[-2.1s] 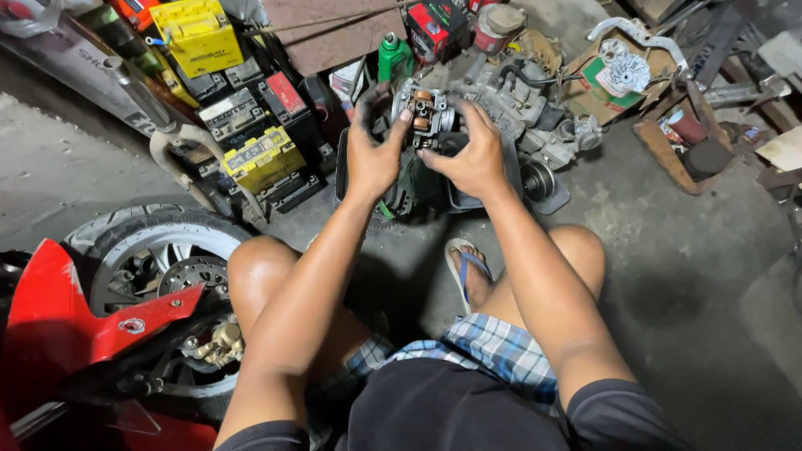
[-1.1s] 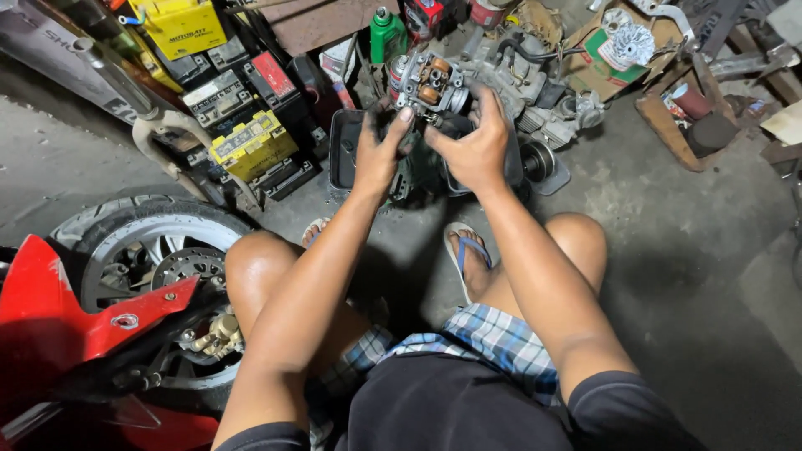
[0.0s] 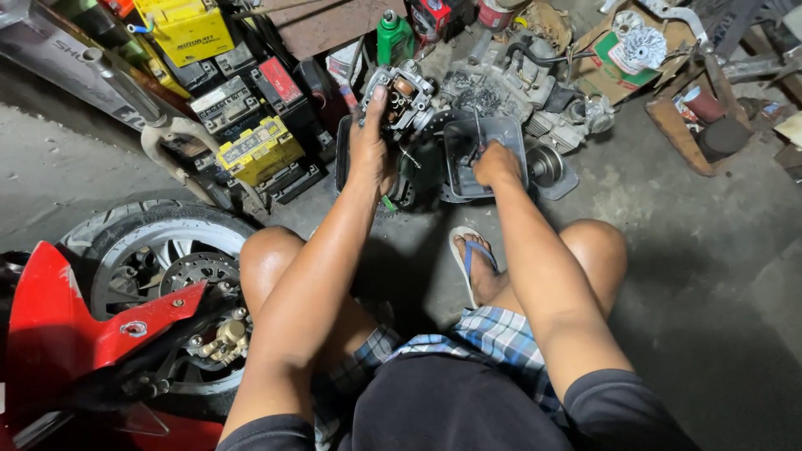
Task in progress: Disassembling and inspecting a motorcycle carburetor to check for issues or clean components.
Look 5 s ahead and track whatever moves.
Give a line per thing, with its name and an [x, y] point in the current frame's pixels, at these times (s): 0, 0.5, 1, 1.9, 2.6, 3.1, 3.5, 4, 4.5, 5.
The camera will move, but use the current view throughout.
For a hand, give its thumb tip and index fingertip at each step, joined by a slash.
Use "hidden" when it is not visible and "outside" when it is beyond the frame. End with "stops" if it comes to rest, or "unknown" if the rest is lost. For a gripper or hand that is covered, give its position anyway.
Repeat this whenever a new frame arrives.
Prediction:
silver carburetor body with orange floats: [401, 98] [393, 95] [370, 88] [346, 86] [348, 85] [344, 86] [348, 90] [350, 92] [331, 81] [334, 78]
red and black screwdriver: [480, 142] [489, 132] [467, 106] [456, 116] [457, 114] [455, 116] [465, 120] [461, 132] [451, 121] [502, 76]
left hand: [377, 89]/[365, 92] [353, 84]/[381, 90] [376, 91]/[345, 78] [369, 91]/[313, 77] [374, 91]/[311, 78] [375, 92]/[305, 80] [387, 99]/[304, 75] [390, 102]/[299, 73] [375, 93]/[279, 64] [375, 95]/[279, 59]
right hand: [477, 164]/[491, 155] [488, 150]/[496, 138] [477, 128]/[479, 102] [474, 138]/[476, 113] [473, 139]/[477, 112] [472, 140]/[473, 112] [476, 143]/[485, 115] [481, 142]/[475, 142] [474, 142]/[474, 127] [511, 109]/[508, 82]

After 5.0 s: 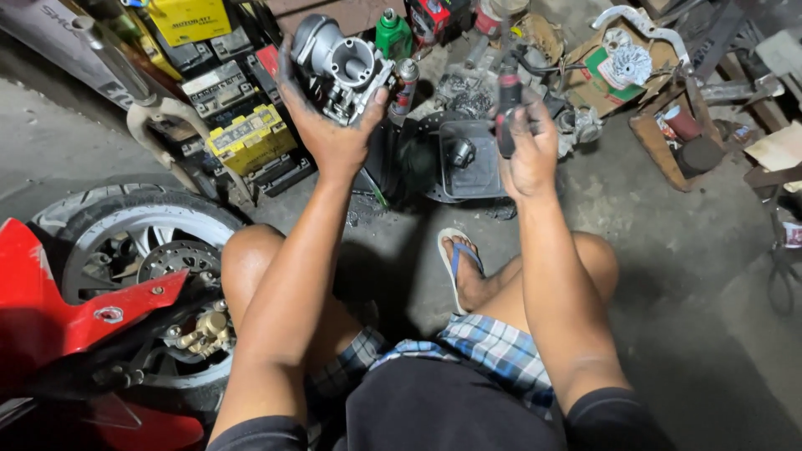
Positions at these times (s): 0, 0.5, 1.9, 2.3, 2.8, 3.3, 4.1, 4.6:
silver carburetor body with orange floats: [345, 70] [349, 77] [365, 91] [402, 111] [428, 107] [432, 115] [414, 99] [406, 95]
red and black screwdriver: [509, 83] [519, 122] [490, 150] stops
left hand: [384, 91]/[291, 46] [378, 92]/[304, 60] [390, 97]/[328, 71] [405, 102]/[370, 95] [376, 90]/[392, 94] [390, 110]/[404, 97] [383, 99]/[395, 97] [373, 97]/[385, 96]
right hand: [516, 115]/[514, 89] [510, 141]/[518, 121] [435, 108]/[455, 67] [410, 167]/[422, 77] [430, 136]/[461, 73] [432, 145]/[459, 78] [477, 129]/[475, 119] [461, 168]/[463, 161]

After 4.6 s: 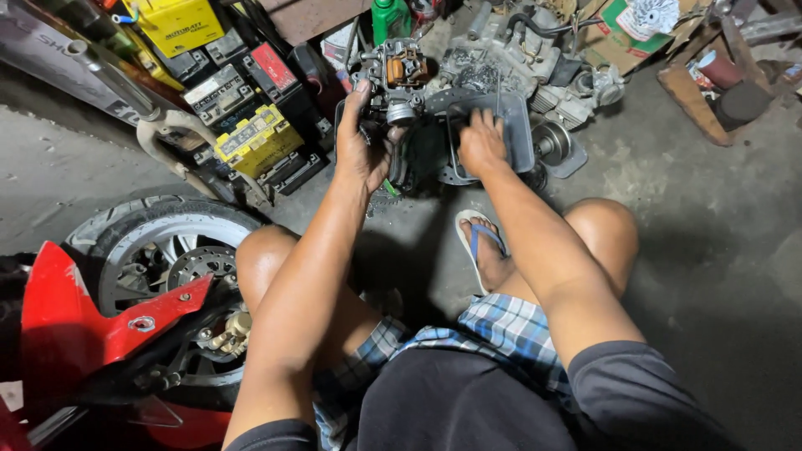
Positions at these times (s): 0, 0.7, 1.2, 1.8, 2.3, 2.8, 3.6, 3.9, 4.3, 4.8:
left hand: [361, 87]/[375, 84] [359, 80]/[375, 73] [361, 76]/[379, 73] [361, 73]/[366, 81] [359, 68]/[365, 77] [358, 76]/[366, 83] [359, 75]/[364, 84] [360, 76]/[364, 84] [351, 85]/[364, 80] [355, 87]/[373, 79]
right hand: [469, 148]/[471, 140] [469, 166]/[467, 164] [470, 163]/[468, 162] [468, 149]/[460, 146] [465, 155]/[459, 156] [467, 147]/[465, 150] [469, 150]/[466, 149] [468, 140]/[470, 134] [477, 73]/[473, 53] [464, 75]/[475, 29]

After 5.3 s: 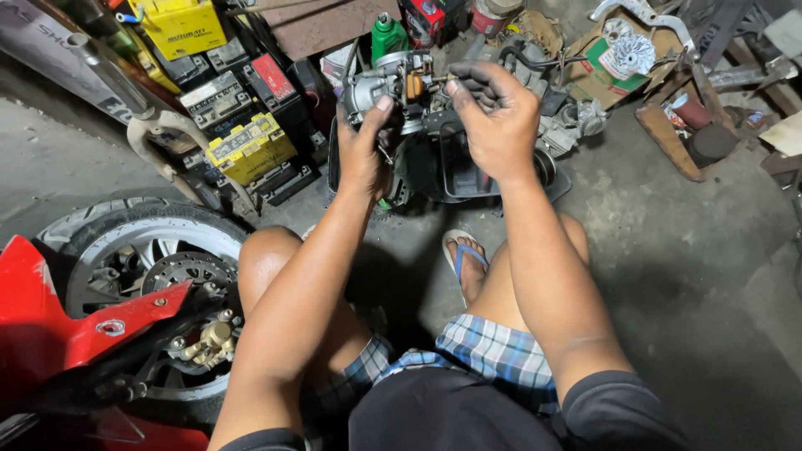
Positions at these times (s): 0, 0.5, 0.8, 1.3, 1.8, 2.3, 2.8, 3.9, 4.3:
silver carburetor body with orange floats: [392, 93] [389, 89] [394, 90] [393, 88] [394, 91] [400, 91] [402, 93] [411, 96] [410, 95]
left hand: [383, 108]/[367, 85] [404, 112]/[348, 70] [408, 112]/[350, 66] [406, 110]/[356, 75] [404, 112]/[361, 77] [411, 113]/[365, 74] [411, 115]/[367, 77] [426, 114]/[368, 73] [421, 118]/[378, 74]
right hand: [454, 89]/[455, 71] [457, 87]/[454, 74] [459, 70]/[467, 92] [459, 78]/[463, 82] [460, 86]/[462, 77] [466, 80]/[472, 86] [464, 83]/[471, 95] [479, 78]/[484, 125] [470, 81]/[490, 118]

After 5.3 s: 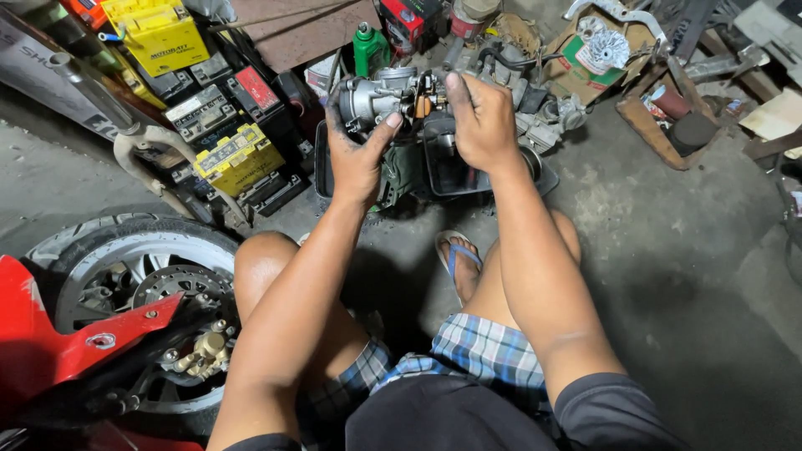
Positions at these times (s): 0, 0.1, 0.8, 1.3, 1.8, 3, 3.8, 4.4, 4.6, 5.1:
left hand: [394, 122]/[353, 85] [393, 122]/[354, 86] [392, 119]/[350, 85] [394, 123]/[353, 87] [391, 121]/[350, 89] [402, 128]/[339, 75] [394, 129]/[350, 91] [382, 122]/[349, 94] [396, 119]/[349, 90] [383, 116]/[348, 86]
right hand: [452, 80]/[461, 113] [448, 92]/[453, 99] [447, 87]/[452, 99] [447, 86]/[457, 105] [444, 102]/[447, 89] [448, 90]/[448, 117] [444, 103]/[444, 123] [438, 111]/[451, 119] [442, 107]/[448, 128] [440, 100]/[452, 120]

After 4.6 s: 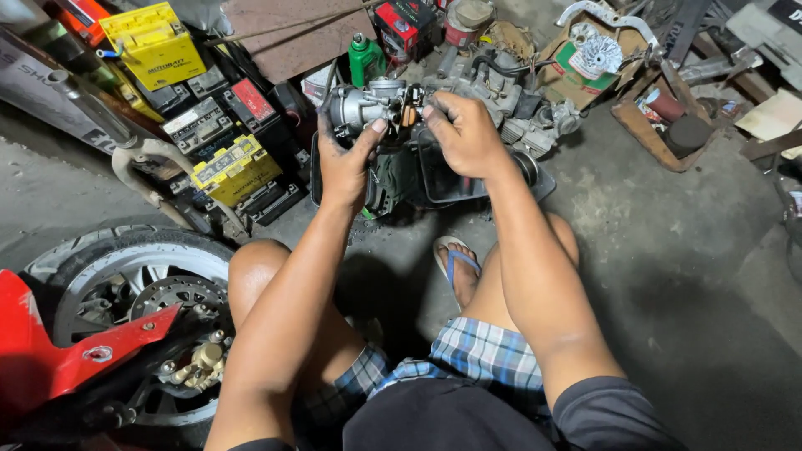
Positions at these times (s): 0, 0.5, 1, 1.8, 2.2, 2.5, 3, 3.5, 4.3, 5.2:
silver carburetor body with orange floats: [373, 110] [370, 104] [375, 98] [383, 99] [374, 102] [374, 96] [378, 102] [382, 105] [438, 133] [429, 148]
metal carburetor float bowl: hidden hidden [439, 150] [450, 128] [454, 119] [457, 114] [467, 87] [479, 78] [552, 71] [535, 72]
left hand: [385, 123]/[340, 96] [373, 120]/[339, 92] [340, 107]/[354, 99] [345, 114]/[360, 106] [341, 103]/[353, 105] [337, 106]/[357, 96] [343, 112]/[358, 104] [347, 114]/[363, 106] [457, 157]/[413, 118] [423, 158]/[406, 154]
right hand: [430, 110]/[437, 130] [427, 103]/[440, 122] [495, 62]/[495, 90] [445, 149]/[453, 143] [448, 154]/[455, 147] [462, 119]/[479, 108] [484, 91]/[487, 73] [497, 77]/[506, 63] [567, 82]/[570, 43] [552, 72]/[555, 60]

